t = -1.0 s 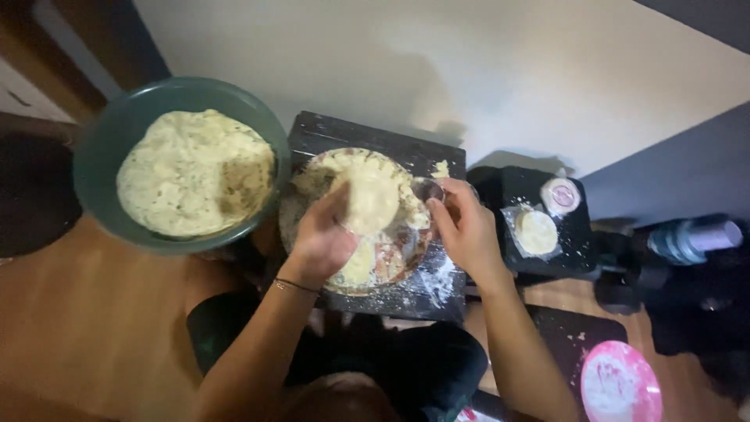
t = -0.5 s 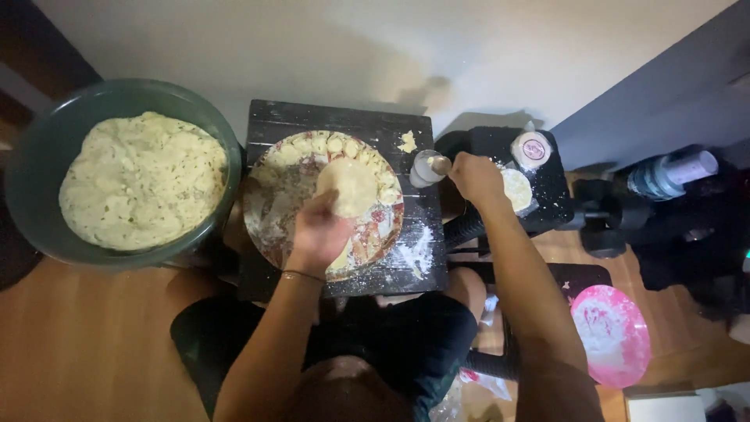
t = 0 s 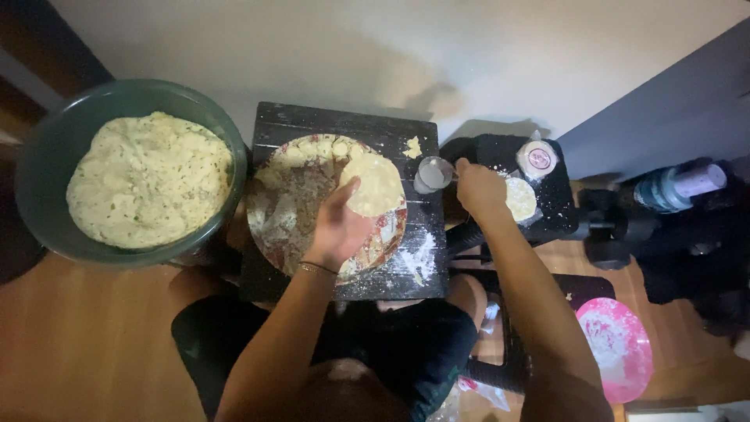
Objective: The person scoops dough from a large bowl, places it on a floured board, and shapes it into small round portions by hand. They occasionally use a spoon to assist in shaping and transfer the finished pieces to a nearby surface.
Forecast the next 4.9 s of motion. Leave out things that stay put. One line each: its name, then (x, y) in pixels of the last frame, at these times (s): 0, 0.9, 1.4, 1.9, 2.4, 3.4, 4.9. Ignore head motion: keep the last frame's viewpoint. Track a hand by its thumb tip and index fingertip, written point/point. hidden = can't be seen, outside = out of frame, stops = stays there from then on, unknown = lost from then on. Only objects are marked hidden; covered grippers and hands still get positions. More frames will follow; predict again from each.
round flat dough wrapper: (373, 185) (403, 218) (388, 203) (382, 206) (376, 205) (374, 184) (361, 186)
metal spoon: (446, 171) (439, 191) (430, 192) (415, 197) (418, 191) (434, 194) (385, 206)
left hand: (350, 191)/(362, 177) (393, 242)/(395, 201) (390, 197)/(384, 204) (384, 198)/(382, 201) (383, 218)/(367, 181) (328, 168)/(368, 150) (339, 172)/(356, 151)
right hand: (465, 180)/(462, 178) (457, 198)/(455, 200) (448, 210)/(449, 204) (436, 212)/(433, 207) (442, 209)/(439, 204) (456, 218)/(451, 212) (405, 232)/(404, 225)

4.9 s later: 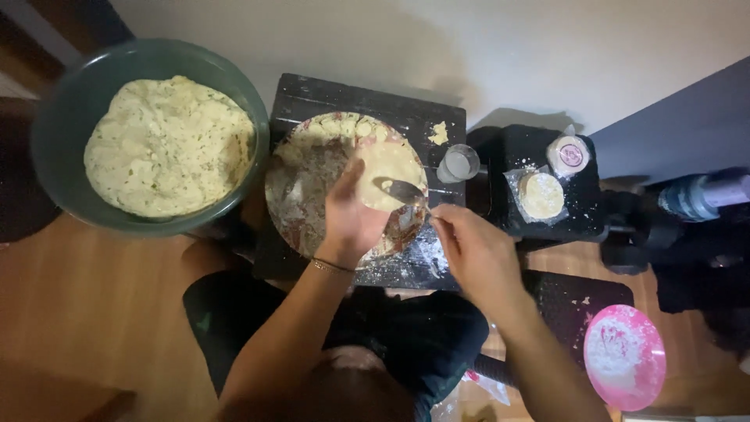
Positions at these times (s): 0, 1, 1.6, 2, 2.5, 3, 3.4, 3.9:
round flat dough wrapper: (388, 175) (382, 165) (380, 168) (341, 178) (129, 116) (122, 109) (136, 111) (145, 109)
metal spoon: (415, 199) (422, 201) (445, 172) (451, 155) (459, 147) (443, 162) (422, 188) (422, 188)
left hand: (367, 158)/(385, 137) (366, 154)/(371, 131) (355, 158)/(373, 143) (348, 219)/(340, 168) (152, 128)/(138, 107) (113, 112)/(120, 102) (101, 108)/(112, 103) (102, 98)/(121, 87)
right hand: (431, 228)/(431, 220) (440, 219)/(437, 212) (468, 190)/(460, 184) (469, 177)/(464, 169) (488, 161)/(483, 161) (461, 156)/(459, 158) (215, 131)/(201, 104) (208, 131)/(210, 105)

